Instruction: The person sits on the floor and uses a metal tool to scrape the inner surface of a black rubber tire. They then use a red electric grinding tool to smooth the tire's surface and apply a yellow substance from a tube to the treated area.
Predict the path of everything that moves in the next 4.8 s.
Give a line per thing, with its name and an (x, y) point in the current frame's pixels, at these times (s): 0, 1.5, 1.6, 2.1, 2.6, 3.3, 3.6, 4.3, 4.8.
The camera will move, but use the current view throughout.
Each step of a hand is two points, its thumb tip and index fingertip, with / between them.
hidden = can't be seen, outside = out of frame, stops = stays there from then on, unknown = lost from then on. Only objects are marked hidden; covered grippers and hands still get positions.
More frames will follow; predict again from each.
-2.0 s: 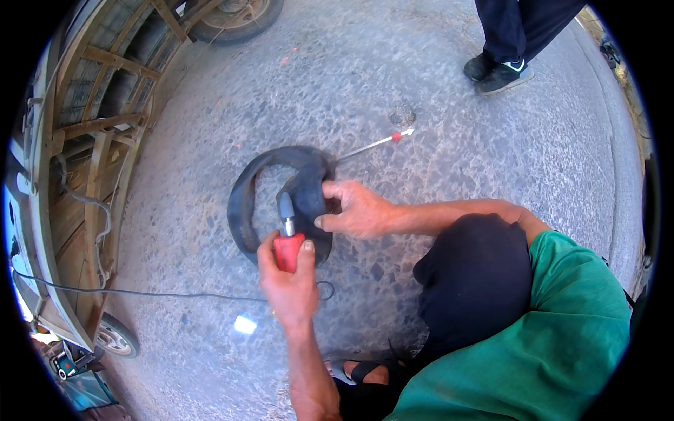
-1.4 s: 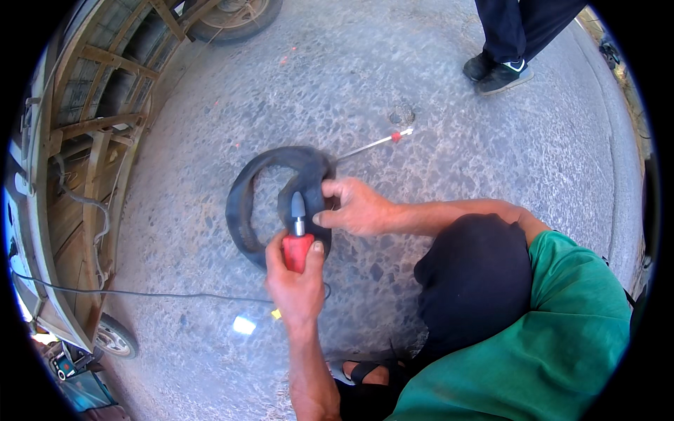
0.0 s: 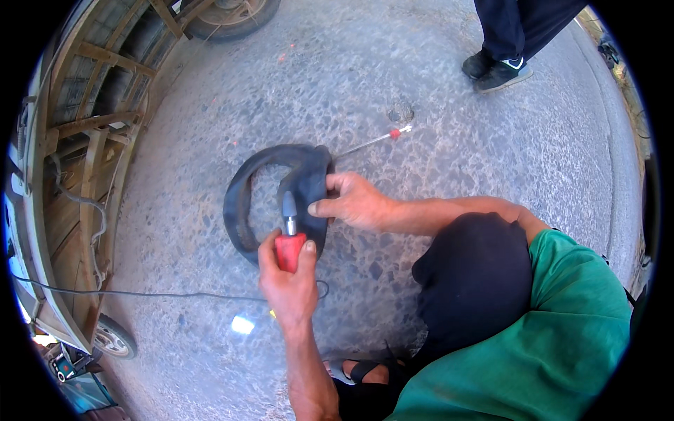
right hand: (313, 209)/(302, 197) (314, 213)/(299, 206) (314, 212)/(299, 203) (319, 215)/(307, 202) (324, 228)/(310, 214) (326, 230)/(304, 213) (325, 226)/(304, 207) (326, 223)/(306, 204) (329, 228)/(308, 211)

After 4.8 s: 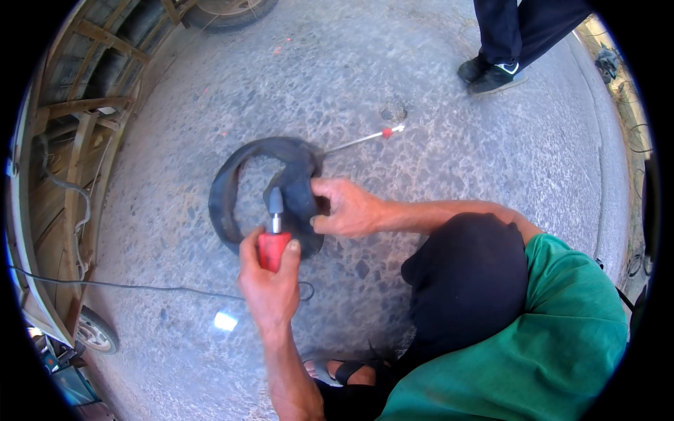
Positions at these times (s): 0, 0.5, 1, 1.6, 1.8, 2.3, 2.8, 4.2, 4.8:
black rubber inner tube: (295, 182) (296, 180) (295, 180) (294, 181) (296, 177) (296, 191) (303, 197) stops
red electric grinding tool: (274, 241) (272, 241) (274, 241) (276, 241) (287, 239) (259, 246) (204, 260) (210, 284) (210, 284)
yellow glue tube: (257, 311) (257, 311) (257, 311) (257, 311) (257, 311) (257, 311) (257, 311) (271, 306) (270, 299)
left hand: (292, 243)/(265, 232) (286, 244)/(260, 230) (287, 244)/(262, 230) (290, 244)/(265, 231) (299, 243)/(273, 227) (282, 237)/(254, 236) (219, 253)/(201, 252) (271, 310)/(269, 299) (271, 301)/(266, 299)
right hand: (318, 222)/(296, 204) (316, 221)/(297, 203) (314, 222)/(294, 203) (313, 223)/(304, 207) (317, 222)/(296, 203) (324, 203)/(301, 182) (327, 203)/(306, 183) (329, 213)/(310, 196) (329, 218)/(313, 202)

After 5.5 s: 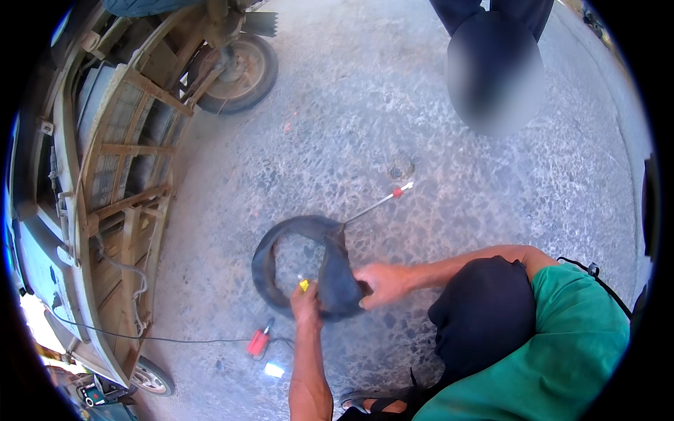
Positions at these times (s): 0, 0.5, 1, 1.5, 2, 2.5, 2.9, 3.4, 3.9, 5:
black rubber inner tube: (334, 269) (318, 265) (254, 307) (264, 297) (325, 279) (327, 271) (327, 272) (326, 271) (327, 272) (331, 271)
yellow glue tube: (304, 284) (303, 268) (259, 285) (202, 303) (286, 273) (302, 299) (320, 302) (327, 302) (335, 303) (337, 302)
left hand: (315, 282)/(315, 280) (307, 268)/(318, 262) (201, 319)/(200, 297) (215, 292)/(210, 283) (293, 273)/(296, 268) (308, 302)/(307, 302) (327, 305)/(323, 302) (335, 307)/(330, 304) (339, 303)/(345, 310) (344, 303)/(344, 306)
right hand: (362, 304)/(346, 291) (380, 324)/(360, 318) (360, 318)/(318, 308) (359, 322)/(324, 316) (357, 289)/(336, 275) (352, 288)/(333, 274) (352, 292)/(336, 281) (344, 292)/(332, 281) (343, 293)/(334, 280) (340, 286)/(336, 280)

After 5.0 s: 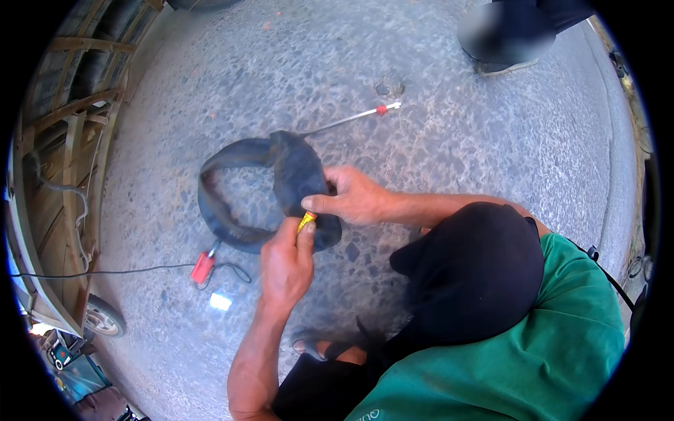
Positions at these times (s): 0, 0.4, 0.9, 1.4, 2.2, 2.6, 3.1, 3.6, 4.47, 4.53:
black rubber inner tube: (297, 183) (294, 186) (295, 183) (294, 183) (293, 184) (294, 187) (295, 190) (288, 192) (151, 190) (144, 198)
yellow glue tube: (305, 222) (303, 243) (298, 225) (302, 239) (299, 240) (275, 246) (268, 274) (256, 288) stops
left hand: (311, 225)/(308, 229) (302, 222)/(320, 237) (313, 228)/(300, 216) (293, 216)/(312, 229) (318, 240)/(311, 237) (289, 244)/(286, 241) (272, 278)/(267, 273) (313, 260)/(290, 235) (123, 261)/(129, 244) (109, 263)/(116, 248)
right hand: (306, 203)/(301, 196) (308, 208)/(301, 202) (303, 202)/(300, 194) (304, 207)/(300, 195) (313, 224)/(298, 202) (316, 220)/(300, 195) (324, 216)/(298, 190) (320, 216)/(287, 188) (260, 152)/(234, 126) (265, 154)/(235, 126)

